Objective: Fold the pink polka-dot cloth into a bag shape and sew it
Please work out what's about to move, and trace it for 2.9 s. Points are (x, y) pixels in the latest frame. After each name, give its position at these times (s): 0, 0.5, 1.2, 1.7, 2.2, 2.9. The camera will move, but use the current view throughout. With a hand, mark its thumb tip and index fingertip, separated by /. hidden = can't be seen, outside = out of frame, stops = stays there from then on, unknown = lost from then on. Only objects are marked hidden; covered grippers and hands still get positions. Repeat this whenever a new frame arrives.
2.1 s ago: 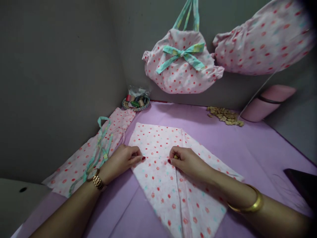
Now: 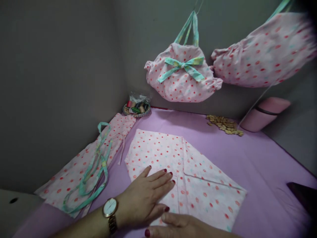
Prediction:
pink polka-dot folded cloth: (182, 181) (181, 179) (182, 179) (176, 179) (178, 179) (179, 174)
left hand: (166, 208)/(178, 185) (146, 160)/(148, 145) (159, 151)/(162, 148) (157, 168)/(167, 160) (130, 165)/(143, 153) (131, 163)/(142, 158)
right hand: outside outside (178, 190)/(165, 179) (174, 171)/(170, 174) (181, 169)/(171, 168) (169, 142)/(171, 145)

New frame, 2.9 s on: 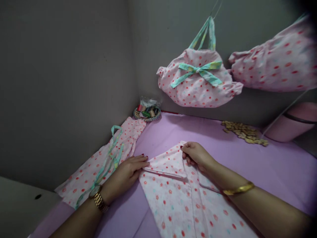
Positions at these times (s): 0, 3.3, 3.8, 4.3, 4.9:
pink polka-dot folded cloth: (193, 185) (194, 198) (194, 197) (193, 196) (190, 187)
left hand: (142, 168)/(153, 164) (147, 172)/(146, 175) (147, 170)/(147, 173) (147, 173)/(146, 169) (137, 170)/(145, 170)

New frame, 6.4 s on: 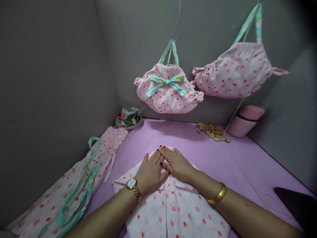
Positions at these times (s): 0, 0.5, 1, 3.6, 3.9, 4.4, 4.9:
pink polka-dot folded cloth: (169, 192) (170, 195) (171, 197) (171, 202) (172, 200) stops
left hand: (170, 172)/(168, 152) (168, 172)/(168, 156) (184, 197)/(188, 200) unknown
right hand: (161, 163)/(159, 149) (176, 170)/(170, 156) outside/(186, 236) (222, 225)/(213, 217) (211, 199)/(207, 201) (208, 195)/(206, 201) (184, 227)/(176, 190)

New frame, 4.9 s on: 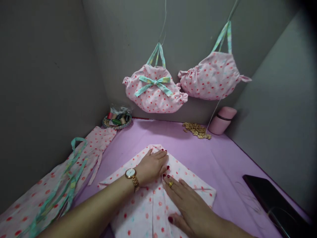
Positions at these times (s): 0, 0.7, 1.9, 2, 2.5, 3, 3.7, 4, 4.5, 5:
pink polka-dot folded cloth: (158, 193) (157, 187) (156, 192) (156, 189) (156, 188) (157, 196) (157, 204) (158, 206) (155, 205) (159, 196)
left hand: (165, 165)/(171, 158) (160, 145)/(162, 139) (147, 165)/(147, 151) (149, 168)/(148, 153) (150, 181)/(150, 162) (154, 211)/(154, 177) outside/(145, 213) outside outside outside/(183, 221)
right hand: (169, 219)/(162, 185) (168, 216)/(164, 181) (161, 168)/(161, 153) (159, 169)/(158, 153) (144, 160)/(142, 149) (148, 156)/(145, 146) (133, 197)/(124, 180) (131, 199)/(122, 180) (132, 196)/(124, 180) (133, 195)/(124, 180)

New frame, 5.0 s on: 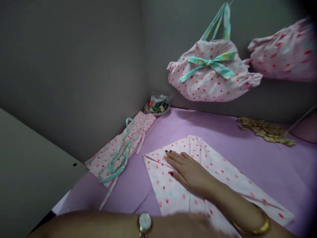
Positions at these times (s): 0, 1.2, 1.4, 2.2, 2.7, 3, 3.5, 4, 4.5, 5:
pink polka-dot folded cloth: (199, 184) (196, 177) (196, 174) (195, 181) (196, 183) (194, 180) (194, 181) (193, 183) (193, 189) (196, 188)
left hand: outside/(233, 217) (217, 196)/(221, 172) (216, 196)/(218, 171) (215, 197)/(218, 170) (214, 198)/(220, 173) (213, 197)/(223, 178) (214, 199)/(223, 179) (211, 202)/(224, 188) (210, 202)/(222, 187) (210, 202)/(221, 187)
right hand: (172, 173)/(164, 158) (187, 150)/(180, 138) (183, 144)/(177, 134) (218, 162)/(217, 148) (220, 185)/(217, 162) (205, 158)/(199, 144) (213, 152)/(209, 139) (246, 204)/(244, 178) outside/(176, 236) outside/(157, 223)

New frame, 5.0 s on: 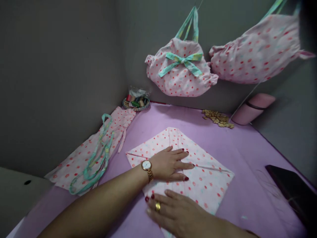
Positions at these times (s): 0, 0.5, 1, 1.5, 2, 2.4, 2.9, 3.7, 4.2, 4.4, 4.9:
pink polka-dot folded cloth: (177, 172) (177, 167) (173, 161) (173, 165) (174, 168) (176, 169) (176, 170) (175, 171) (186, 186) (192, 188) (188, 179)
left hand: (188, 180)/(194, 166) (185, 176)/(190, 165) (190, 179)/(196, 163) (167, 149)/(163, 135) (165, 150)/(163, 137) (147, 143)/(144, 144) (145, 147)/(137, 153) (140, 161)/(134, 164) (145, 185)/(143, 178) (151, 184)/(148, 178) (172, 136)/(166, 139)
right hand: outside/(146, 214) (161, 158)/(153, 139) (155, 129)/(150, 121) (156, 129)/(151, 121) (177, 149)/(172, 135) (216, 152)/(215, 154) (210, 157)/(217, 160) (231, 189)/(219, 185) unknown

